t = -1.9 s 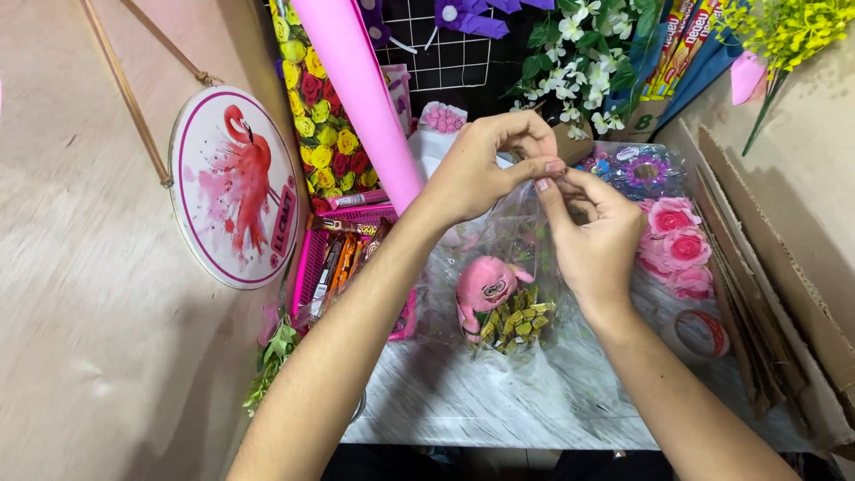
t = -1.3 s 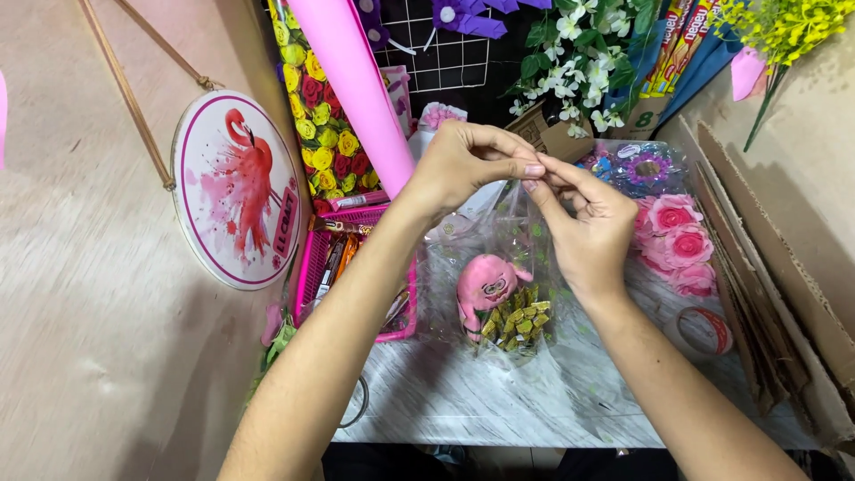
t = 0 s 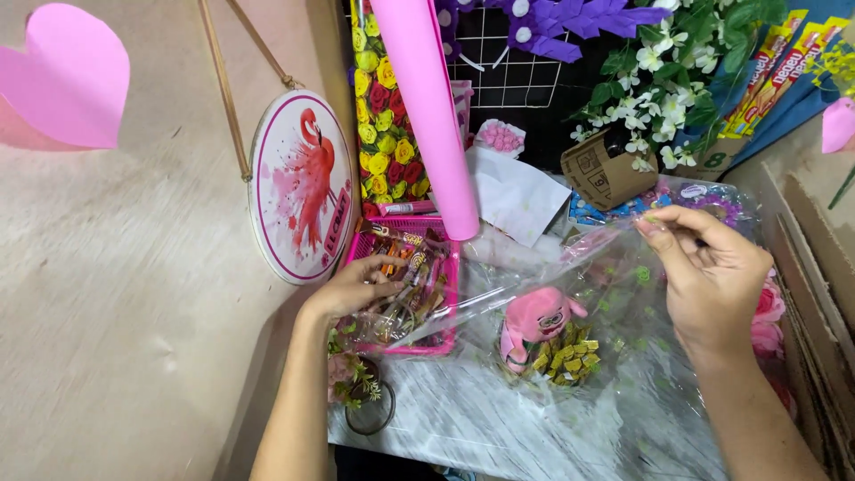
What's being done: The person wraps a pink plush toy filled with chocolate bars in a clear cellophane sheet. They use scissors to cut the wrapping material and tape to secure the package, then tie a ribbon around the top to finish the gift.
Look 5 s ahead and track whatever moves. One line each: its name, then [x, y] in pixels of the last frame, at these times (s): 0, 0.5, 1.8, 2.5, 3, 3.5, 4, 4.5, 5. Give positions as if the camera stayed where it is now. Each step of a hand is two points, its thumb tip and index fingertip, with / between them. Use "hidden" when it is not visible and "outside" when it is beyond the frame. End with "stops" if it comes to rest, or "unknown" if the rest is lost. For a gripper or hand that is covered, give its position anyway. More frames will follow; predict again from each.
clear cellophane sheet with green print: [541, 321] [537, 320] [550, 325] [565, 326] [563, 329] [570, 325] [565, 309] [559, 319] [561, 310]
left hand: [400, 287]/[408, 264] [408, 242]/[411, 241] [327, 394]/[327, 364] [491, 233]/[503, 235] [572, 226]/[594, 201] [586, 220]/[599, 228] [574, 195]/[575, 207] [571, 197]/[575, 207] [540, 208]/[550, 216]
right hand: [645, 222]/[653, 210] [633, 225]/[638, 211] [626, 211]/[624, 197] [603, 221]/[607, 207] [583, 212]/[585, 200] [590, 207]/[592, 188] [622, 466]/[620, 419] [617, 439]/[608, 426] [628, 348]/[625, 342]

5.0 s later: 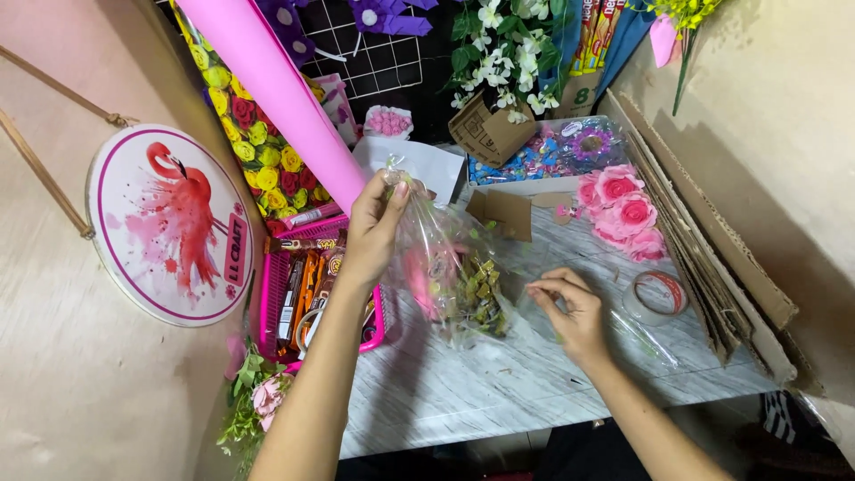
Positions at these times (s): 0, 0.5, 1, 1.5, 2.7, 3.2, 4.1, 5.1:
clear cellophane sheet with green print: [458, 274] [460, 280] [479, 278] [494, 289] [494, 300] [477, 306] [481, 305] [496, 298]
pink plush toy with gold chocolate bars: [457, 285] [456, 294] [474, 288] [482, 296] [483, 298] [465, 307] [465, 308] [483, 309]
left hand: [404, 184]/[418, 189] [422, 196]/[439, 192] [416, 192]/[437, 192] [439, 205]/[456, 202] [441, 235]/[456, 224] [438, 241]/[451, 229] [433, 239]/[444, 235] [430, 229]/[431, 218]
right hand: [531, 289]/[527, 285] [509, 284]/[506, 282] [530, 269]/[526, 267] [554, 295]/[556, 294] [527, 310]/[527, 325] [506, 319]/[507, 320] [560, 300]/[561, 288] [581, 293]/[559, 275]

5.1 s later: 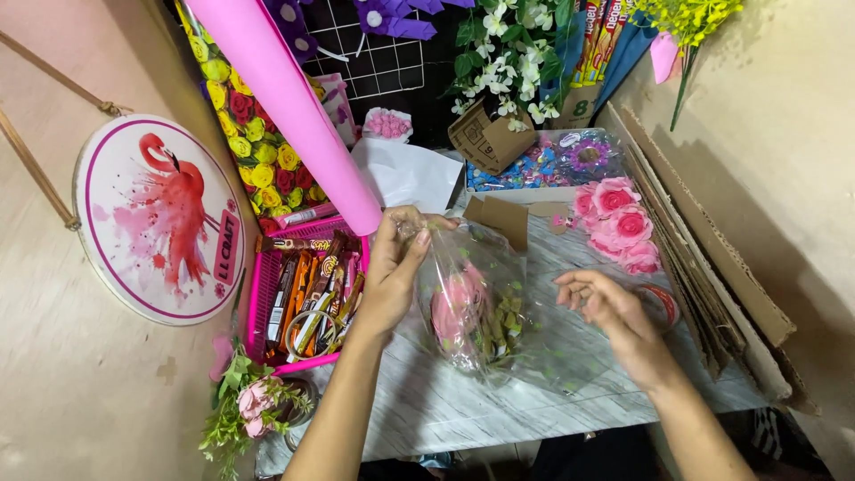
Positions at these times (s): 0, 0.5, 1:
left hand: [428, 232]/[429, 221] [384, 234]/[392, 213] [320, 371]/[330, 350]
right hand: [577, 303]/[555, 284] [571, 290]/[564, 291] [602, 317]/[589, 320]

